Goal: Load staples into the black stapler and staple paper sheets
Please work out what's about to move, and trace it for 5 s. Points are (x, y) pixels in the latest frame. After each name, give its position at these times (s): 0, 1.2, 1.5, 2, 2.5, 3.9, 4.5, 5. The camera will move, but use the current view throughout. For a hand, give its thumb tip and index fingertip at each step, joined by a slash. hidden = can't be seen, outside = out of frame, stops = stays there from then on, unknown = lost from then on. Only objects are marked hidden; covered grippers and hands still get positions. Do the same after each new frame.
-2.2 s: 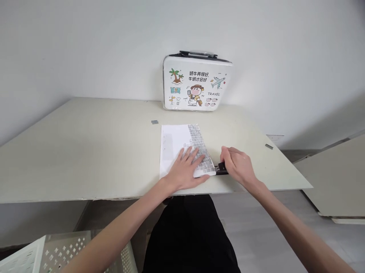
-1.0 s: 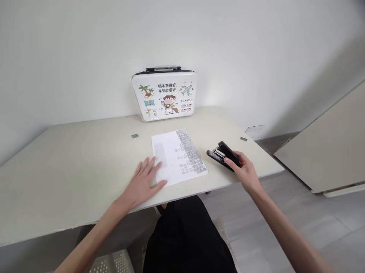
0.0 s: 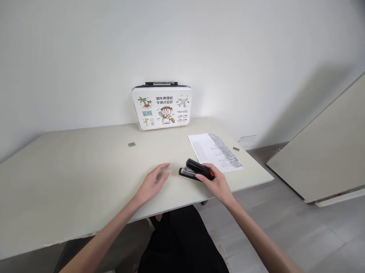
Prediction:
black stapler: (197, 171) (175, 180) (168, 190) (173, 182) (141, 171) (121, 150) stops
left hand: (168, 173)/(171, 166) (139, 171)/(147, 171) (148, 174)/(157, 172) (141, 180)/(145, 172) (122, 185)/(125, 177) (141, 177)/(144, 177) (147, 181)/(150, 184) (149, 182)/(151, 188)
right hand: (198, 174)/(199, 168) (179, 184)/(179, 179) (180, 193)/(166, 197) (186, 187)/(178, 182) (146, 174)/(149, 168) (205, 159)/(205, 158) (227, 159)/(226, 158) (188, 178)/(188, 182)

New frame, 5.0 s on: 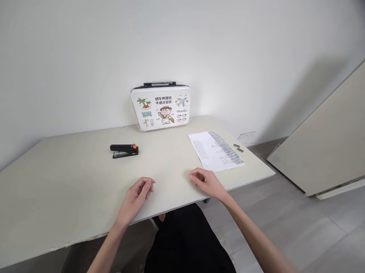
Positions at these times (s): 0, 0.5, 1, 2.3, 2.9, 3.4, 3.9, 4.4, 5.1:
printed paper sheets: (214, 150) (214, 150) (214, 150) (207, 156) (155, 191) (115, 199) (109, 200) stops
left hand: (153, 181)/(155, 187) (153, 182)/(152, 191) (153, 182)/(152, 193) (151, 182)/(151, 193) (151, 198)/(153, 180) (110, 191)/(112, 178) (102, 188)/(98, 176) (98, 188)/(97, 178) (98, 187)/(91, 176)
right hand: (191, 176)/(191, 180) (191, 176)/(191, 181) (195, 172)/(194, 175) (216, 177)/(216, 166) (204, 182)/(198, 171) (208, 162)/(207, 163) (209, 163)/(208, 165) stops

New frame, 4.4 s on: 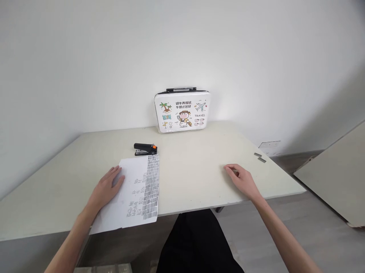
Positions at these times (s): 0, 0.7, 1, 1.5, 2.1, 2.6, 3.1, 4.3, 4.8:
black stapler: (145, 149) (145, 149) (145, 149) (148, 147) (210, 172) (213, 174) stops
strip of staples: hidden hidden hidden hidden (154, 145) (154, 145) (154, 145) (160, 148) (192, 172)
left hand: (123, 177)/(121, 169) (122, 177)/(117, 167) (134, 155)/(132, 145) (147, 147)/(146, 144) (210, 175)/(208, 170) (205, 183)/(200, 176) (204, 179)/(199, 179) (160, 148)/(158, 151) (190, 174)/(192, 174)
right hand: (227, 167)/(225, 170) (227, 168)/(225, 170) (227, 168)/(225, 170) (227, 167)/(225, 170) (228, 163)/(224, 168) (226, 166)/(221, 172) (223, 170)/(219, 172) (219, 177)/(219, 172) (219, 176)/(220, 172)

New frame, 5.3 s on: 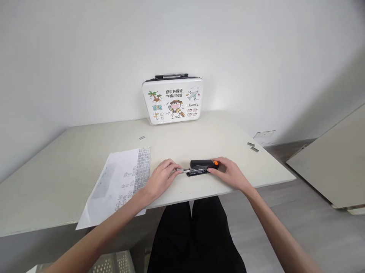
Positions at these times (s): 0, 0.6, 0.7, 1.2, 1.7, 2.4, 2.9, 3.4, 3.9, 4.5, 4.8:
black stapler: (204, 167) (203, 167) (204, 167) (203, 169) (202, 170) (202, 171) (203, 170) (202, 170) (199, 172) (195, 173) (195, 174)
printed paper sheets: (120, 182) (120, 182) (120, 182) (120, 182) (120, 182) (143, 177) (158, 170) (162, 166) (168, 161) stops
left hand: (182, 171)/(182, 170) (176, 175)/(177, 174) (178, 177)/(178, 177) (194, 173)/(183, 174) (158, 176)/(156, 177) (151, 200)/(166, 184) (178, 196)/(181, 176) (189, 184)/(189, 168) (198, 181)/(196, 165) (200, 181)/(196, 159) (200, 181)/(197, 160)
right hand: (209, 169)/(211, 164) (210, 169)/(210, 162) (210, 169)/(210, 163) (210, 172)/(210, 166) (209, 172)/(209, 166) (209, 173)/(209, 167) (209, 172)/(209, 166) (206, 154)/(203, 155) (187, 153)/(186, 160) (184, 159)/(182, 162) (183, 160)/(181, 160)

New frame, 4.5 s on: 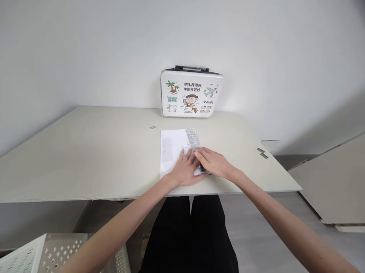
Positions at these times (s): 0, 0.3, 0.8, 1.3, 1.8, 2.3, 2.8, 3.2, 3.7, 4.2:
black stapler: (206, 168) (205, 169) (206, 170) (208, 168) (208, 169) (207, 170) (208, 167) (221, 168) (231, 164) (246, 155)
printed paper sheets: (182, 152) (182, 152) (182, 152) (182, 152) (182, 152) (182, 152) (182, 152) (182, 152) (183, 152) (218, 144)
left hand: (209, 176)/(206, 155) (209, 176)/(207, 156) (210, 175)/(208, 154) (209, 176)/(207, 157) (210, 175)/(207, 156) (210, 175)/(207, 156) (208, 178)/(205, 156) (204, 180)/(199, 157) (169, 176)/(170, 157) (216, 164)/(209, 149)
right hand: (197, 152)/(193, 156) (196, 153)/(191, 154) (196, 154)/(192, 154) (199, 153)/(192, 152) (198, 153)/(193, 153) (197, 156)/(193, 155) (202, 152)/(198, 159) (224, 154)/(222, 165) (233, 166)/(234, 167) (250, 157)/(246, 160)

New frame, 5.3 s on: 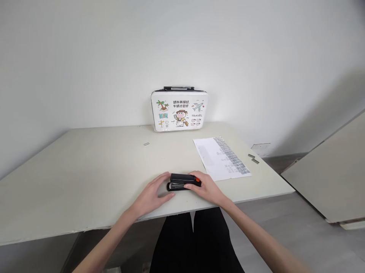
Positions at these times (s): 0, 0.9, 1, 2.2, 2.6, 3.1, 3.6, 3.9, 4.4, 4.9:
black stapler: (184, 182) (172, 179) (172, 179) (171, 181) (161, 188) (165, 175) (149, 173) (146, 173) (142, 151) (137, 150)
strip of staples: hidden hidden hidden hidden (143, 183) (135, 185) (127, 186) (129, 188) (117, 193) (136, 185)
left hand: (174, 192)/(173, 176) (164, 185)/(163, 181) (164, 186)/(162, 179) (135, 174)/(143, 171) (144, 176)/(151, 171) (138, 178)/(140, 170) (137, 180)/(129, 166) (140, 182)/(139, 171) (118, 181)/(120, 178) (132, 173)/(143, 167)
right hand: (184, 184)/(186, 181) (206, 172)/(202, 163) (201, 170)/(195, 166) (178, 183)/(177, 177) (172, 190)/(163, 195) (175, 179)/(172, 175) (155, 176)/(158, 170) (152, 177)/(155, 171) (144, 153)/(147, 149) (136, 193)/(130, 182)

